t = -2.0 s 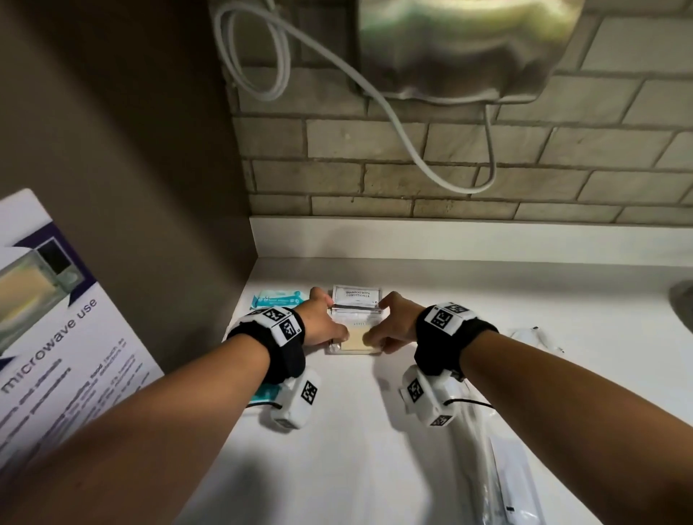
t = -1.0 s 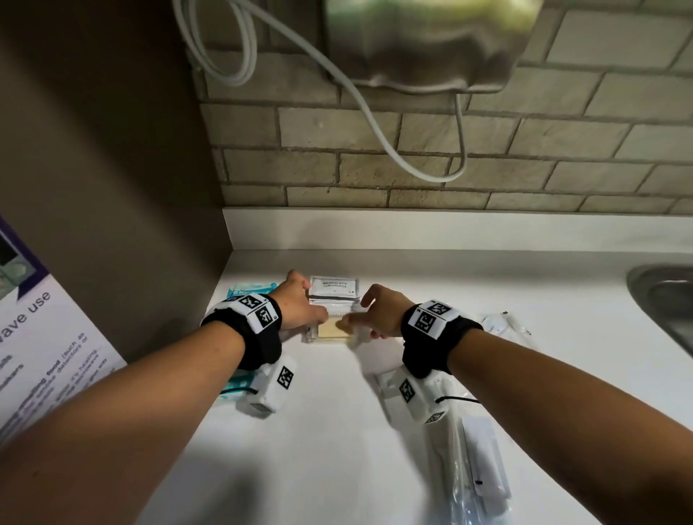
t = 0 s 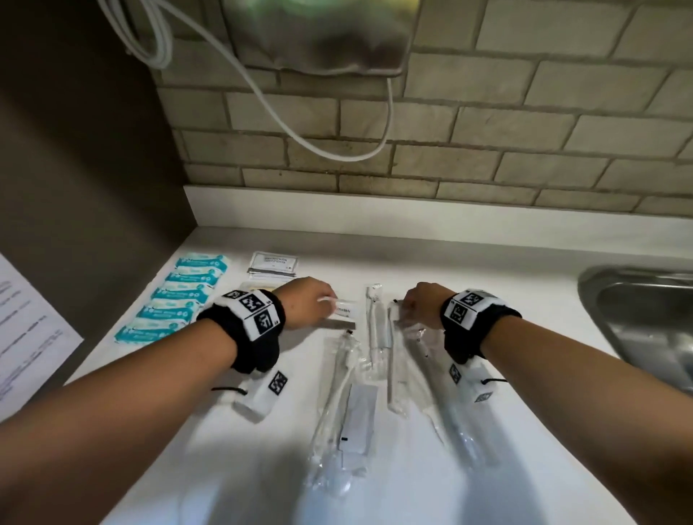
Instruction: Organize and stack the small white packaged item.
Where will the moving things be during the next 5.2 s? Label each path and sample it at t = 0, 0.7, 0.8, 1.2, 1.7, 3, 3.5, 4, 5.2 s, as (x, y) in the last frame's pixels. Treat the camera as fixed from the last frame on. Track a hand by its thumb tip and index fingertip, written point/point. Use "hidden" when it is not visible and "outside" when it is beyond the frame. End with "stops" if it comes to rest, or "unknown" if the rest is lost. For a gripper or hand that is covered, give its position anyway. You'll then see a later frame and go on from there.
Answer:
small white sachets: (340, 311) (365, 302) (370, 306) (386, 326) (364, 317) (364, 306) (337, 308) (331, 337) (323, 332)
small white sachet: hidden (418, 295) (420, 305) (411, 333) hidden hidden hidden hidden hidden
small white sachet: (358, 417) (358, 417) (358, 417) (358, 417) (358, 417) (358, 417) (355, 432) (362, 358) hidden
left hand: (333, 306)/(334, 312) (347, 286)/(361, 287) (359, 283)/(361, 292) (386, 319)/(383, 316) (342, 306)/(344, 300) (361, 313)/(363, 295) (323, 309)/(334, 287) (314, 339)/(331, 312) (302, 335)/(311, 313)
right hand: (401, 317)/(413, 314) (428, 290)/(424, 284) (420, 289)/(415, 286) (400, 318)/(395, 308) (401, 369)/(394, 354) (368, 310)/(397, 304) (377, 420)/(346, 422) (377, 354)/(369, 362) (358, 410)/(361, 380)

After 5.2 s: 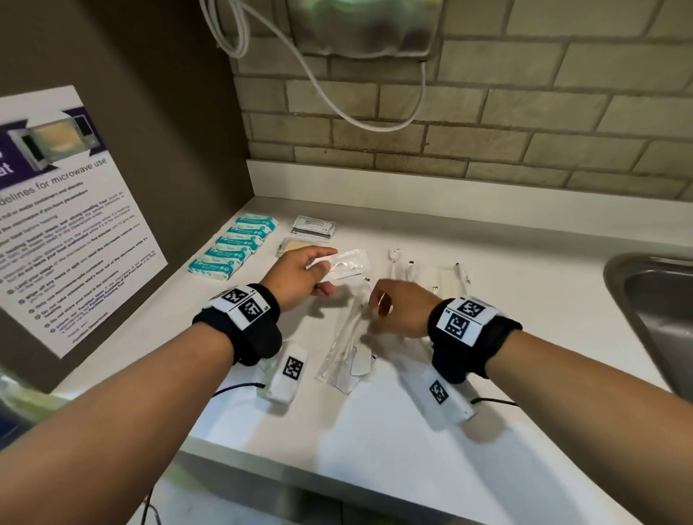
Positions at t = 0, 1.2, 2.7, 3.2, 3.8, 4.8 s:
small white sachets: (344, 265) (360, 276) (395, 216) (372, 206) (382, 224) (354, 227)
small white sachet: (362, 359) (369, 273) hidden hidden hidden hidden
left hand: (327, 263)/(337, 250) (341, 264)/(360, 255) (393, 218)/(400, 209) (362, 204)/(371, 194) (374, 221)/(383, 214) (346, 225)/(355, 216)
right hand: (367, 328)/(372, 309) (381, 276)/(386, 266) (394, 232)/(398, 218) (406, 272)/(417, 252) (414, 336)/(402, 318) (388, 299)/(392, 277)

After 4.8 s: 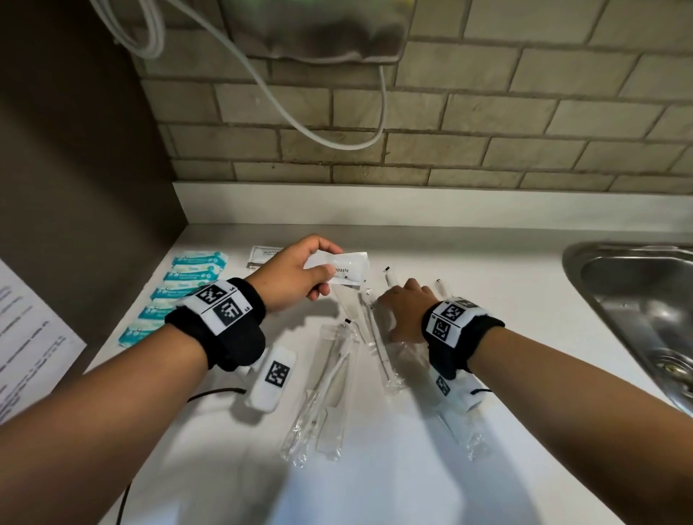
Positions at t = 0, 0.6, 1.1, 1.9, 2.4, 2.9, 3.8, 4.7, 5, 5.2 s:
small white sachets: (340, 268) (337, 280) (330, 275) (290, 283) (268, 345) (280, 347) (272, 342) (265, 329) stops
small white sachet: hidden hidden (358, 253) (292, 280) hidden hidden hidden hidden hidden hidden
left hand: (331, 267)/(340, 255) (329, 277)/(338, 266) (318, 271)/(329, 258) (271, 284)/(282, 269) (244, 349)/(253, 343) (245, 346)/(258, 334) (243, 341)/(255, 329) (235, 342)/(244, 317) stops
right hand: (383, 338)/(379, 308) (398, 287)/(397, 280) (375, 268)/(369, 251) (280, 294)/(293, 246) (269, 354)/(272, 334) (283, 352)/(283, 342) (279, 352)/(271, 337) (257, 344)/(270, 331) stops

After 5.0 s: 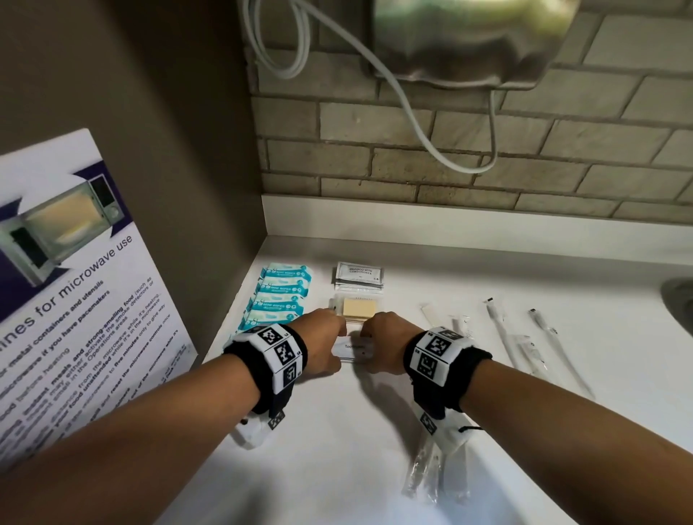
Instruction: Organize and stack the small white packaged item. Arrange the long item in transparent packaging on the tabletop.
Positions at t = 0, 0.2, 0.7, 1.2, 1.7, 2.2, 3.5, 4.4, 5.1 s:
small white sachets: (352, 349) (352, 347) (366, 350) (343, 348) stops
pair of wrapped toothbrushes: (424, 460) (424, 460) (424, 460) (432, 422) (505, 308) (519, 344) (564, 329) (555, 346) (565, 348)
wrapped toothbrush: (461, 326) (461, 326) (464, 334) (467, 342) (549, 286) (549, 383) (549, 383) (549, 383) (594, 345)
wrapped toothbrush: (502, 330) (502, 330) (502, 330) (502, 330) (502, 330) (502, 330) (608, 310) (600, 342) (589, 339)
wrapped toothbrush: (561, 351) (561, 351) (561, 351) (561, 351) (574, 346) (586, 342) (639, 346) (636, 328) (629, 339)
left hand: (337, 360)/(342, 337) (337, 360)/(343, 337) (379, 349)/(378, 319) (454, 402)/(423, 400) (510, 314)/(495, 307) (522, 343)/(503, 345) (578, 331)/(555, 327) (584, 327)/(545, 300) (615, 383)/(591, 339)
right hand: (362, 363)/(371, 352) (363, 363)/(371, 352) (430, 334)/(436, 326) (470, 364)/(493, 372) (557, 316)/(573, 305) (577, 377)/(585, 369) (609, 339)/(615, 336) (622, 314)/(626, 313) (611, 362)/(595, 331)

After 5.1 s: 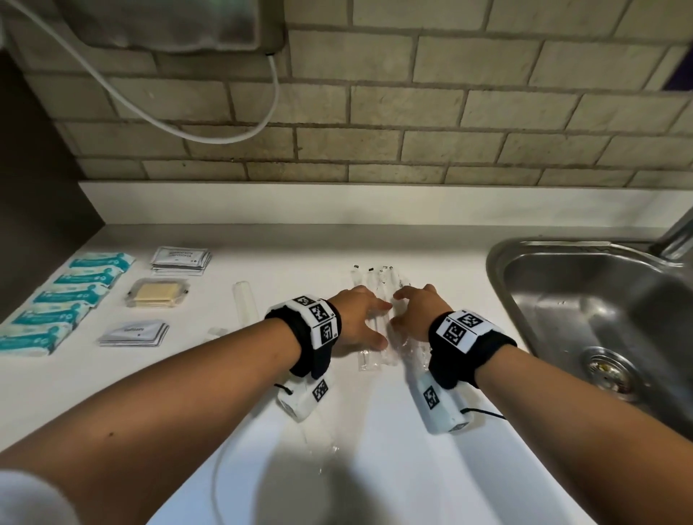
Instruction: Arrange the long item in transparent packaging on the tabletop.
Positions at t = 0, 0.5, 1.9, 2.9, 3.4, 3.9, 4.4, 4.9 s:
pair of wrapped toothbrushes: (366, 314) (357, 290) stops
wrapped toothbrush: (384, 308) (366, 292) stops
wrapped toothbrush: (396, 303) (381, 295) stops
comb in clear wrapper: (246, 302) hidden hidden (258, 311) (242, 288) stops
comb in clear wrapper: hidden (293, 333) (225, 309) (175, 298) stops
comb in clear wrapper: hidden hidden hidden (323, 327) (318, 288) stops
comb in clear wrapper: (190, 422) (190, 422) (190, 422) (190, 422) (187, 394) (222, 327) (218, 308) (221, 301)
comb in clear wrapper: (153, 424) (153, 424) (153, 424) (153, 424) (154, 410) (192, 331) (206, 296) (208, 292)
left hand: (386, 343)/(386, 302) (277, 300)/(248, 307) (250, 290)/(247, 283) (271, 334)/(271, 300) (181, 403)/(205, 354) (195, 328)/(215, 306) (202, 329)/(205, 314) (203, 335)/(203, 325)
right hand: (396, 323)/(397, 295) (287, 399)/(308, 390) (289, 318)/(309, 297) (308, 318)/(309, 309) (192, 410)/(209, 374) (233, 324)/(239, 324) (215, 325)/(236, 301) (224, 334)/(242, 318)

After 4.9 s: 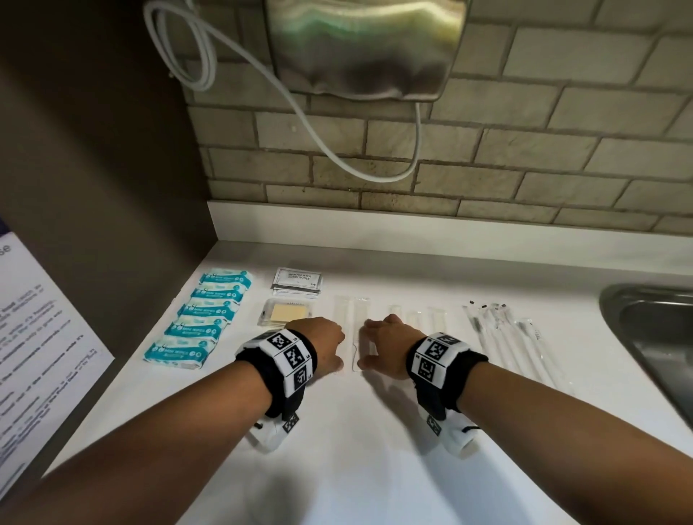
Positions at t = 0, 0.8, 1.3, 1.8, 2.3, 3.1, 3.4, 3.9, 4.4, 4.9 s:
comb in clear wrapper: (400, 323) (400, 323) (402, 325) (403, 327) (392, 327) (388, 335) (388, 329) (388, 313) stops
comb in clear wrapper: (433, 345) (433, 345) (435, 347) (436, 349) (427, 340) (428, 343) (436, 328) stops
comb in clear wrapper: (361, 330) (362, 333) (369, 313) stops
left hand: (340, 362)/(333, 350) (341, 359)/(331, 352) (347, 356)/(339, 343) (411, 365)/(403, 335) (398, 361)/(391, 332) (397, 365)/(390, 336) (402, 361)/(392, 334) (425, 369)/(414, 336) (425, 371)/(414, 339) (430, 365)/(416, 342)
right hand: (358, 362)/(366, 346) (363, 361)/(368, 343) (369, 346)/(371, 322) (420, 371)/(416, 341) (412, 361)/(405, 336) (418, 362)/(412, 342) (428, 351)/(421, 326) (439, 370)/(440, 354) (435, 365)/(434, 348) (441, 364)/(435, 337)

